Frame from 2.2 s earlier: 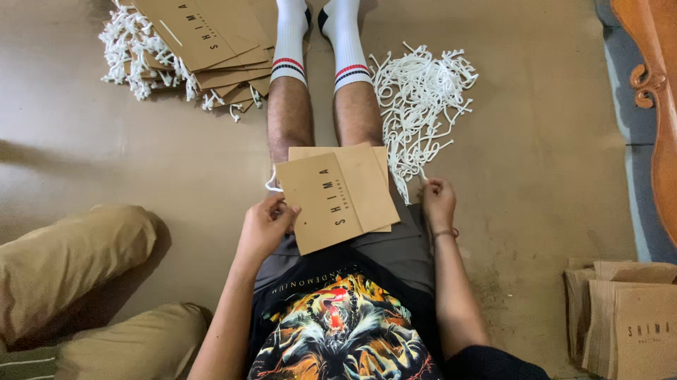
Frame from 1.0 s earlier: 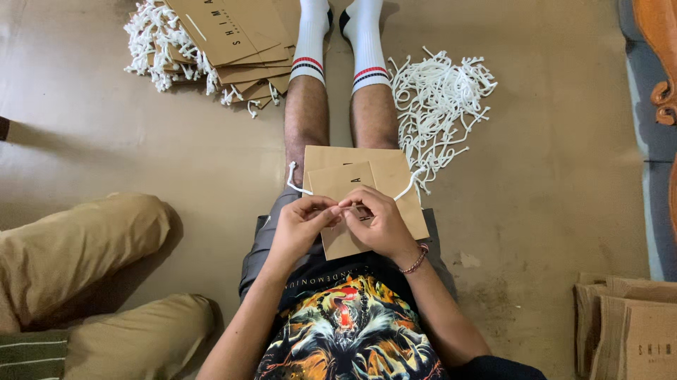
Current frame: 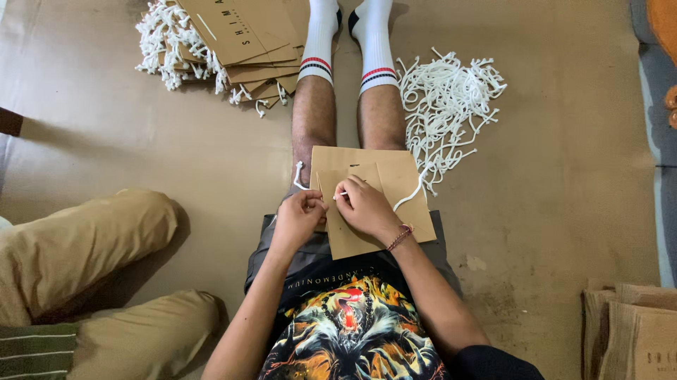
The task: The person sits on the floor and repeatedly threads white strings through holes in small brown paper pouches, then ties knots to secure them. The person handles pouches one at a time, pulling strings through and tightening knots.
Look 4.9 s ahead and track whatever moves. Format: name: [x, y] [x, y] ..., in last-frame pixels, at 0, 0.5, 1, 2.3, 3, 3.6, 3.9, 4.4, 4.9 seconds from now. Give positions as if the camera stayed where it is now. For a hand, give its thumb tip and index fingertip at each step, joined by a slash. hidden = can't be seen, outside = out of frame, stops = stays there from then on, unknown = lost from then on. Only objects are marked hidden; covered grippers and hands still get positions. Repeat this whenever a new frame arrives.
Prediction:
brown paper pouch: [370, 209] [374, 207] [378, 206] [377, 206] [382, 207] [370, 205] [359, 201] [373, 192] [370, 192]
white string: [395, 207] [389, 205] [388, 201] [350, 201] [350, 198] [335, 196] [357, 197] [350, 206] [349, 203]
left hand: [323, 209]/[322, 197] [329, 199]/[330, 195] [330, 205]/[324, 207] [351, 203]/[347, 200] [352, 206]/[351, 197] [342, 199]/[329, 206] [327, 220]/[319, 193] [333, 195]/[352, 196] [348, 211]/[344, 200]
right hand: [339, 198]/[342, 196] [339, 208]/[334, 206] [343, 205]/[335, 197] [350, 209]/[341, 199] [358, 200]/[356, 196] [340, 208]/[339, 191] [397, 197]/[395, 188] [349, 215]/[348, 206] [350, 221]/[347, 200]

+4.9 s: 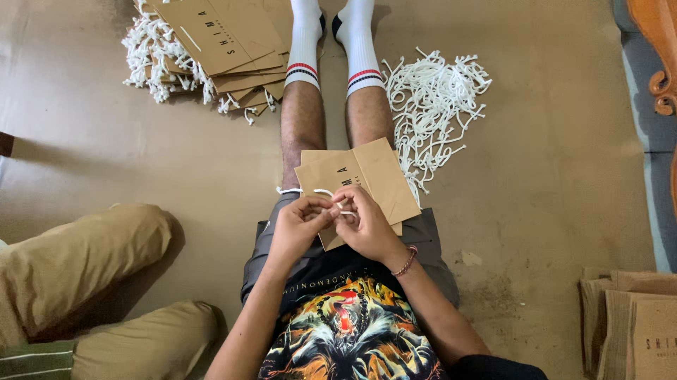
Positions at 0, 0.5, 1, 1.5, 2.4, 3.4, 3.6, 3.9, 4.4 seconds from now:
brown paper pouch: [358, 192] [356, 192] [358, 191] [358, 189] [354, 181] stops
white string: [337, 205] [333, 199] [335, 199] [338, 201] [334, 199] [335, 209] [324, 209] [330, 200] [334, 199]
left hand: [336, 212]/[332, 201] [323, 219]/[321, 203] [320, 222]/[315, 216] [321, 217]/[318, 214] [330, 222]/[323, 221] [324, 214]/[322, 190] [329, 214]/[328, 197] [338, 209]/[334, 202] [336, 204]/[337, 203]
right hand: [339, 222]/[335, 202] [327, 219]/[324, 214] [334, 218]/[337, 217] [324, 231]/[327, 225] [341, 222]/[336, 222] [334, 219]/[331, 204] [342, 202]/[333, 194] [334, 210]/[330, 201] [338, 205]/[337, 204]

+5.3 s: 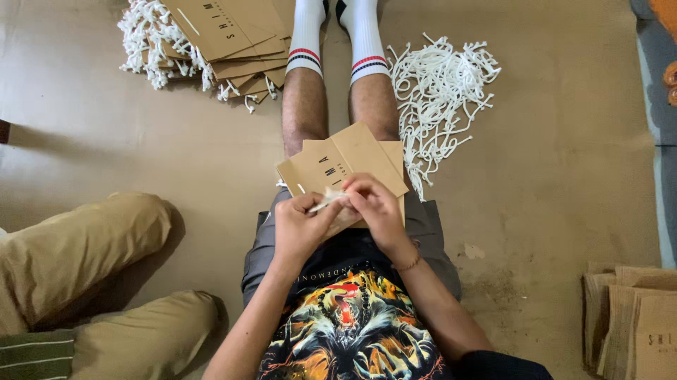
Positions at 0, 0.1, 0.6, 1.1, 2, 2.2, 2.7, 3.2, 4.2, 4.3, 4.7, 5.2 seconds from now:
brown paper pouch: [343, 177] [343, 176] [346, 180] [344, 174] [355, 179] [355, 182] [333, 155] [197, 22] stops
brown paper pouch: [353, 184] [353, 184] [353, 184] [353, 184] [353, 184] [353, 184] [353, 184] [352, 186] [368, 197] [379, 207] stops
white string: [326, 199] [312, 194] [314, 205] [304, 205] [318, 208] [318, 206] [299, 158] [267, 118] [186, 21] stops
white string: hidden hidden hidden hidden hidden hidden hidden [420, 180] [391, 186] [402, 196] [394, 200] [401, 202]
left hand: [341, 198]/[333, 203] [334, 199]/[330, 205] [308, 192]/[306, 182] [270, 186]/[263, 181] [322, 217]/[320, 208] [322, 217]/[316, 211] [288, 198]/[284, 171] [314, 183]/[289, 162] [328, 206]/[320, 196] [331, 218]/[327, 213] [343, 209]/[341, 194] [340, 205]/[332, 186]
right hand: [348, 194]/[345, 192] [334, 206]/[326, 185] [331, 215]/[323, 204] [335, 214]/[324, 211] [329, 215]/[331, 212] [331, 216]/[334, 216] [366, 185]/[361, 173] [426, 190]/[426, 190] [358, 189]/[357, 181] [352, 193]/[349, 185] [340, 207]/[339, 192] [336, 210]/[338, 203]

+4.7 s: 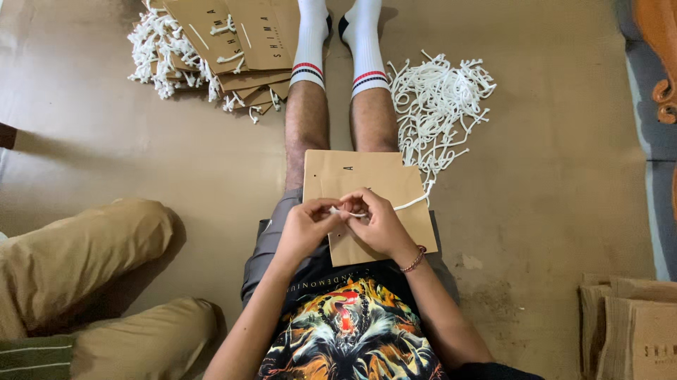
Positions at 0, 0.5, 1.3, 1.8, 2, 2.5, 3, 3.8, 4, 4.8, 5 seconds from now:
white string: [394, 209] [399, 211] [394, 213] [390, 215] [390, 216] [390, 218] [349, 213] [350, 204] stops
left hand: [344, 217]/[342, 202] [340, 213]/[333, 195] [321, 207]/[323, 199] [325, 203]/[329, 196] [331, 208]/[334, 198] [332, 210]/[327, 209] [328, 209]/[333, 201] [341, 203]/[341, 197] [347, 205]/[343, 204] [354, 207]/[352, 204] [355, 205]/[349, 205]
right hand: [341, 215]/[340, 201] [337, 217]/[339, 211] [340, 207]/[343, 205] [332, 213]/[333, 207] [345, 211]/[339, 205] [344, 214]/[335, 207] [337, 215]/[332, 187] [354, 208]/[342, 201] [348, 209]/[340, 205] [360, 203]/[358, 203] [364, 202]/[362, 203]

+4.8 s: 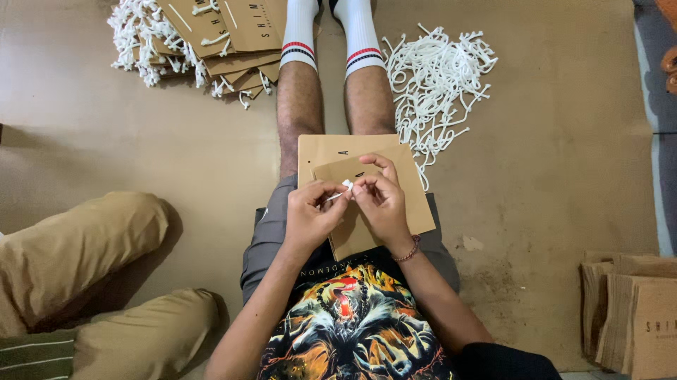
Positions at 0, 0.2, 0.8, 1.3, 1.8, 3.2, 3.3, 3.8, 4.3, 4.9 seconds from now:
brown paper pouch: [374, 203] [371, 204] [350, 195] [359, 184] [360, 184] [360, 180] [360, 178] [360, 174] stops
white string: [345, 190] [343, 191] [358, 184] [336, 192] [340, 195] [332, 186] [333, 185] [333, 185] [333, 184] [330, 198]
left hand: [349, 194]/[347, 191] [350, 191]/[345, 192] [316, 204]/[298, 187] [329, 192]/[342, 193] [342, 204]/[339, 193] [322, 208]/[324, 204] [324, 208]/[325, 205] [323, 208]/[318, 210] [324, 214]/[328, 208] [324, 208]/[323, 189]
right hand: [356, 189]/[353, 189] [359, 188]/[357, 189] [412, 184]/[410, 174] [336, 211]/[337, 197] [345, 208]/[343, 196] [331, 211]/[328, 214] [331, 208]/[329, 210] [337, 207]/[331, 197] [336, 207]/[326, 194] [328, 207]/[329, 192]

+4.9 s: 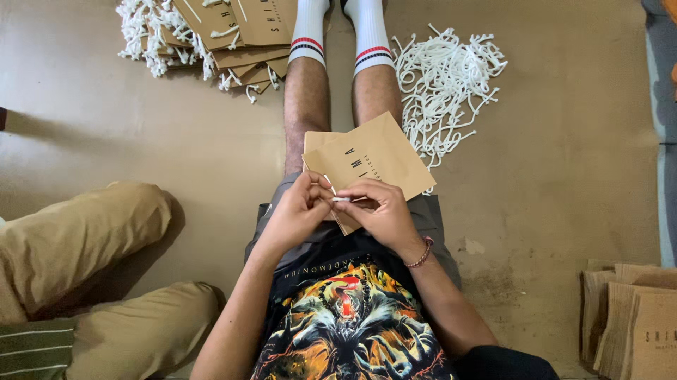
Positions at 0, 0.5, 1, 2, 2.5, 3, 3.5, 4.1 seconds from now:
brown paper pouch: [369, 171] [362, 168] [363, 174] [351, 182] [368, 181] [357, 174] [365, 193] [368, 196]
white string: [337, 196] [337, 189] [339, 183] [319, 191] [331, 191] [297, 166] [300, 169] [301, 172]
white string: hidden hidden hidden hidden hidden [420, 175] [442, 170] [397, 198]
left hand: [331, 206]/[331, 187] [344, 196]/[338, 190] [339, 189]/[342, 188] [329, 194]/[326, 185] [317, 202]/[320, 183] [319, 191]/[308, 188] [325, 209]/[311, 191] [348, 200]/[346, 187]
right hand: [336, 205]/[337, 190] [345, 191]/[338, 183] [349, 189]/[347, 190] [361, 175]/[359, 164] [419, 170]/[416, 153] [422, 182]/[423, 173] [453, 161]/[456, 163] [353, 202]/[346, 196]

